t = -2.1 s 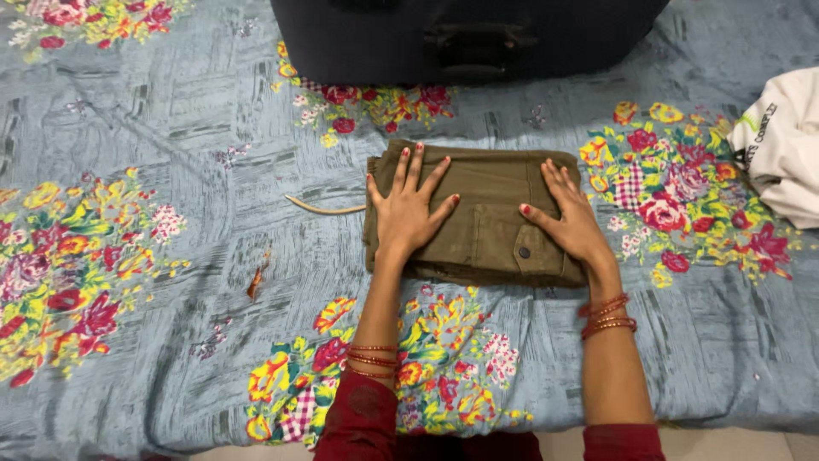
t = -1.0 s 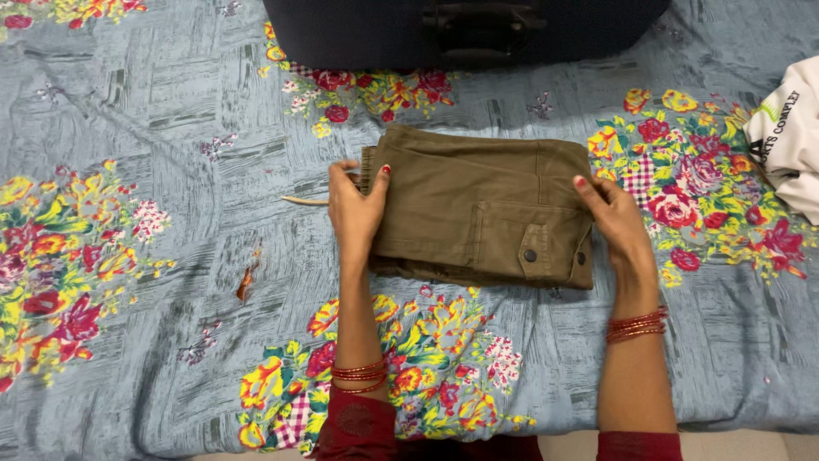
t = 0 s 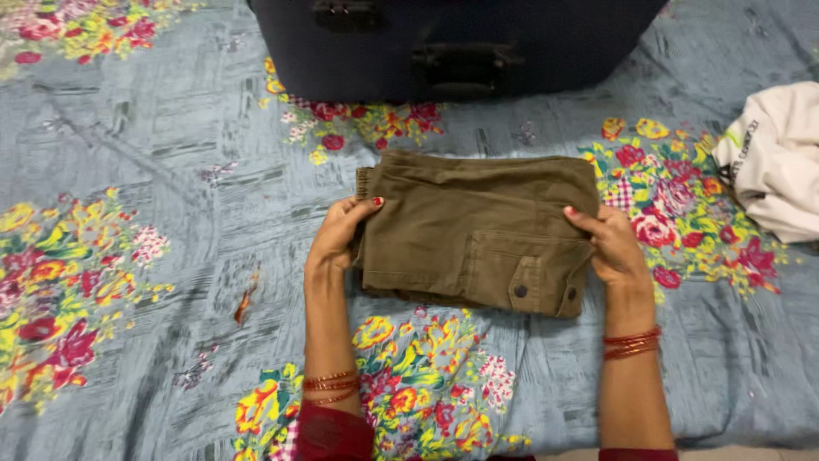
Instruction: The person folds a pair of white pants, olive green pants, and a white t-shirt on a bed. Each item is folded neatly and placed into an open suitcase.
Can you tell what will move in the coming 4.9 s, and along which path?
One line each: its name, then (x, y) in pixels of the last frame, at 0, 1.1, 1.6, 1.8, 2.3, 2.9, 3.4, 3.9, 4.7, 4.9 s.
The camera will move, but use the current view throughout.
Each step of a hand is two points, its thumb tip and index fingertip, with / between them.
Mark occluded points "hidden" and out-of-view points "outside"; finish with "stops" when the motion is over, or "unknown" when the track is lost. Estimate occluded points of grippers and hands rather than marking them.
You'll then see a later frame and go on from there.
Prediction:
olive green pants: (476, 233) (473, 245) (474, 253) (470, 240) (481, 245) (457, 83) outside outside outside outside
left hand: (377, 200)/(385, 198) (340, 276)/(343, 271) (406, 294)/(400, 295) (435, 295)/(389, 290) (422, 280)/(399, 288) (411, 141)/(351, 102) outside outside (338, 11)/outside (332, 17)/outside
right hand: (568, 207)/(562, 196) (554, 302)/(534, 268) (484, 200)/(496, 189) (470, 180)/(480, 174) (481, 199)/(481, 199) (517, 47)/(511, 28) unknown

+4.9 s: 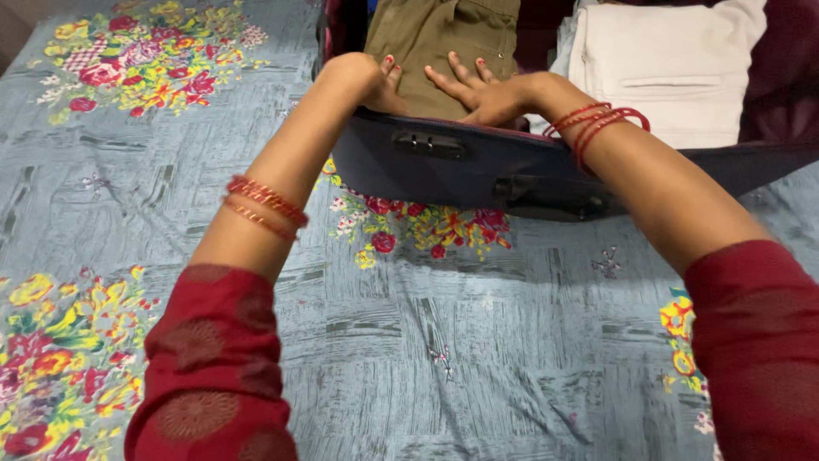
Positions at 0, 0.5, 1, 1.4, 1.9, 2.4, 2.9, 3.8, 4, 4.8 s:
white t-shirt: outside outside outside outside outside (738, 377) (736, 369) (652, 387) (670, 403) outside
left hand: (411, 123)/(387, 71) (478, 100)/(452, 60) outside outside (715, 429)/(731, 381) (631, 442)/(631, 402) (691, 448)/(654, 386) outside/(463, 433) outside/(579, 436) outside
right hand: (451, 139)/(430, 72) (477, 114)/(471, 56) outside outside (754, 441)/(768, 421) outside (728, 434)/outside outside outside/(686, 440) outside

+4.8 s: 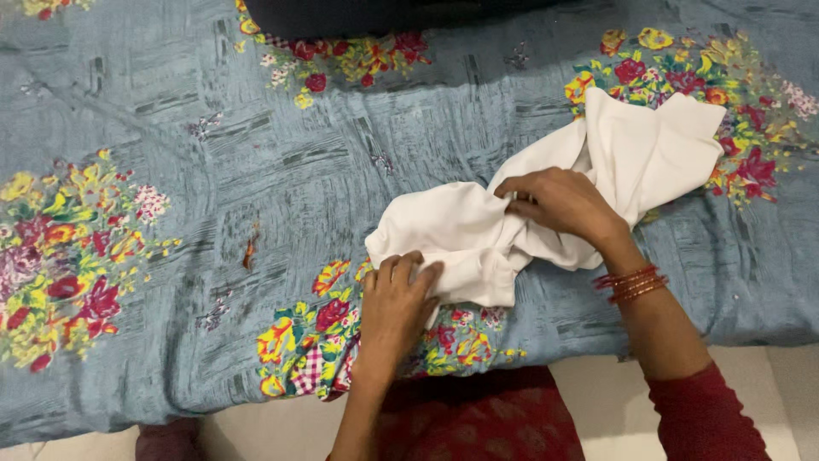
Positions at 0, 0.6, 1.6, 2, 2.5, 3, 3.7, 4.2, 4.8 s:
white t-shirt: (537, 211) (483, 175) (445, 170) (467, 176) (487, 194) (479, 3) (452, 153) (443, 161) (454, 181)
left hand: (435, 301)/(434, 266) (381, 254)/(385, 237) (336, 164)/(308, 141) (388, 176)/(387, 86) (382, 158)/(383, 139) outside (365, 168)/(353, 171) (364, 156)/(340, 149) (385, 164)/(375, 145)
right hand: (508, 209)/(500, 194) (455, 108)/(445, 78) (476, 121)/(476, 92) (529, 185)/(527, 104) (566, 192)/(561, 162) (688, 15)/outside (502, 127)/(501, 112) (448, 112)/(455, 89) (487, 142)/(481, 126)

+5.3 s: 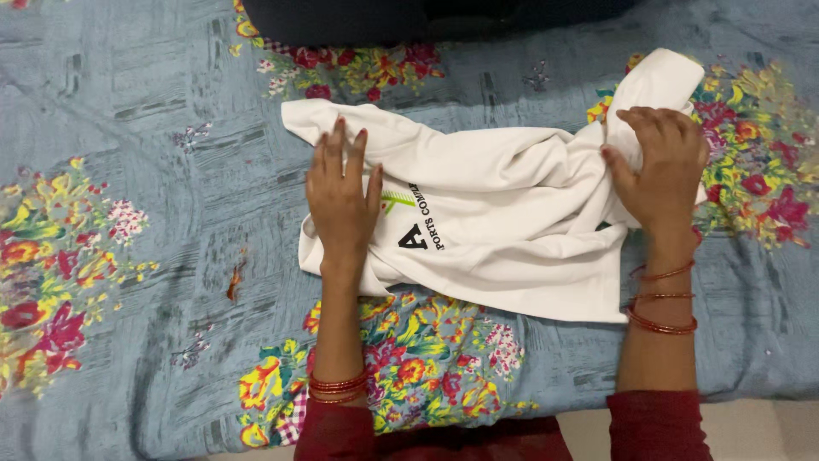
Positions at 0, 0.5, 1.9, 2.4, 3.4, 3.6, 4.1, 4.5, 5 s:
white t-shirt: (499, 211) (499, 208) (487, 228) (475, 217) (497, 207) (500, 186) (516, 205) (507, 191) (489, 197)
left hand: (380, 173)/(360, 131) (445, 211)/(431, 178) (378, 124)/(376, 101) (416, 164)/(391, 150) (444, 71)/(435, 57) (451, 64)/(443, 33) (495, 359)/(500, 257) (430, 274)/(439, 257) (386, 298)/(395, 234)
right hand: (608, 156)/(623, 130) (690, 129)/(694, 116) (639, 109)/(645, 98) (619, 145)/(638, 123) (610, 82)/(630, 64) (670, 30)/(688, 15) (604, 217)/(604, 199) (601, 277)/(599, 252) (636, 232)/(637, 218)

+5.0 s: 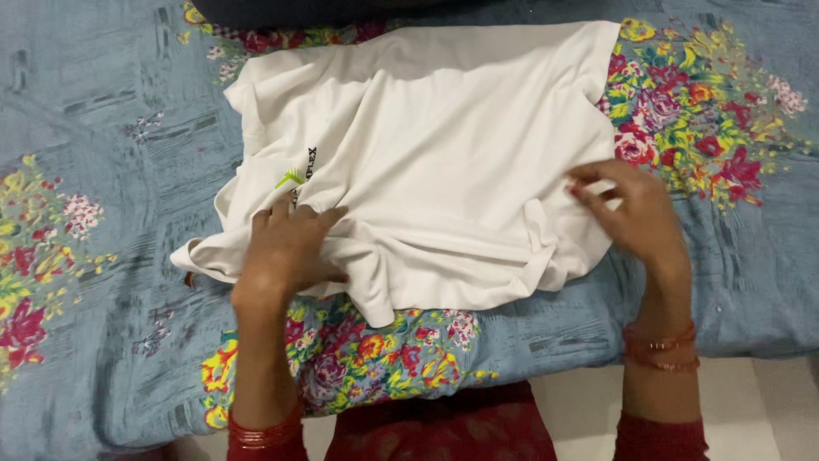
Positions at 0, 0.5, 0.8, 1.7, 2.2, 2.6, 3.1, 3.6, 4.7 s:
white t-shirt: (429, 166) (424, 173) (448, 174) (445, 188) (430, 183) (432, 186) (431, 165) (440, 178) (438, 178)
left hand: (338, 273)/(344, 211) (574, 268)/(557, 262) (616, 306)/(602, 281) (440, 209)/(433, 202) (261, 67)/(238, 69) (260, 60)/(239, 42) (255, 25)/(233, 1) (283, 112)/(269, 79) (249, 94)/(235, 75)
right hand: (571, 190)/(574, 178) (601, 156)/(607, 156) (652, 150)/(681, 143) (507, 174)/(520, 168) (542, 62)/(526, 39) (557, 41)/(559, 29) (586, 16)/(588, 11) (602, 83)/(608, 69) (611, 34)/(614, 26)

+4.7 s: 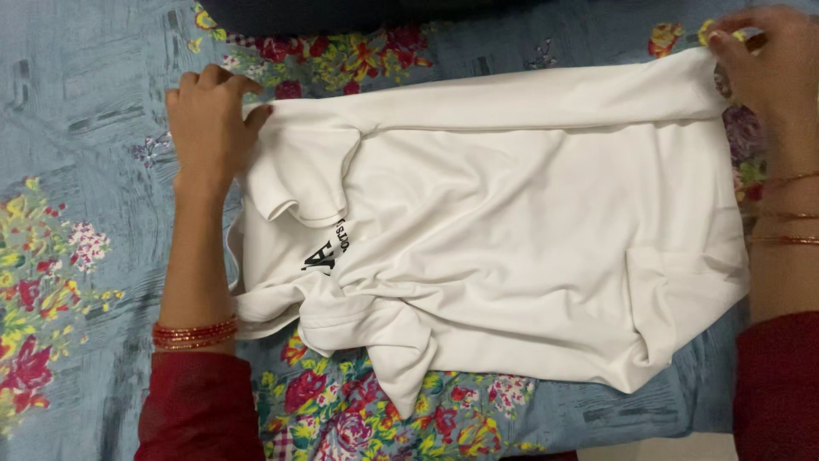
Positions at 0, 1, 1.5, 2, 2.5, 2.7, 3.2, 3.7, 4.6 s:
white t-shirt: (493, 224) (489, 233) (486, 225) (505, 229) (485, 222) (479, 225) (493, 252) (519, 256) (506, 258)
left hand: (275, 117)/(259, 96) (340, 156)/(307, 161) (307, 137)/(298, 107) (313, 132)/(298, 119) (311, 88)/(293, 77) (345, 178)/(319, 160) (416, 412)/(405, 354) (443, 388)/(447, 344) (460, 352)/(460, 340)
right hand: (718, 49)/(723, 39) (699, 129)/(695, 127) (687, 81)/(693, 75) (657, 64)/(668, 55) (620, 82)/(635, 65) (604, 138)/(619, 122) (617, 329)/(627, 316) (663, 380)/(653, 353) (710, 350)/(692, 334)

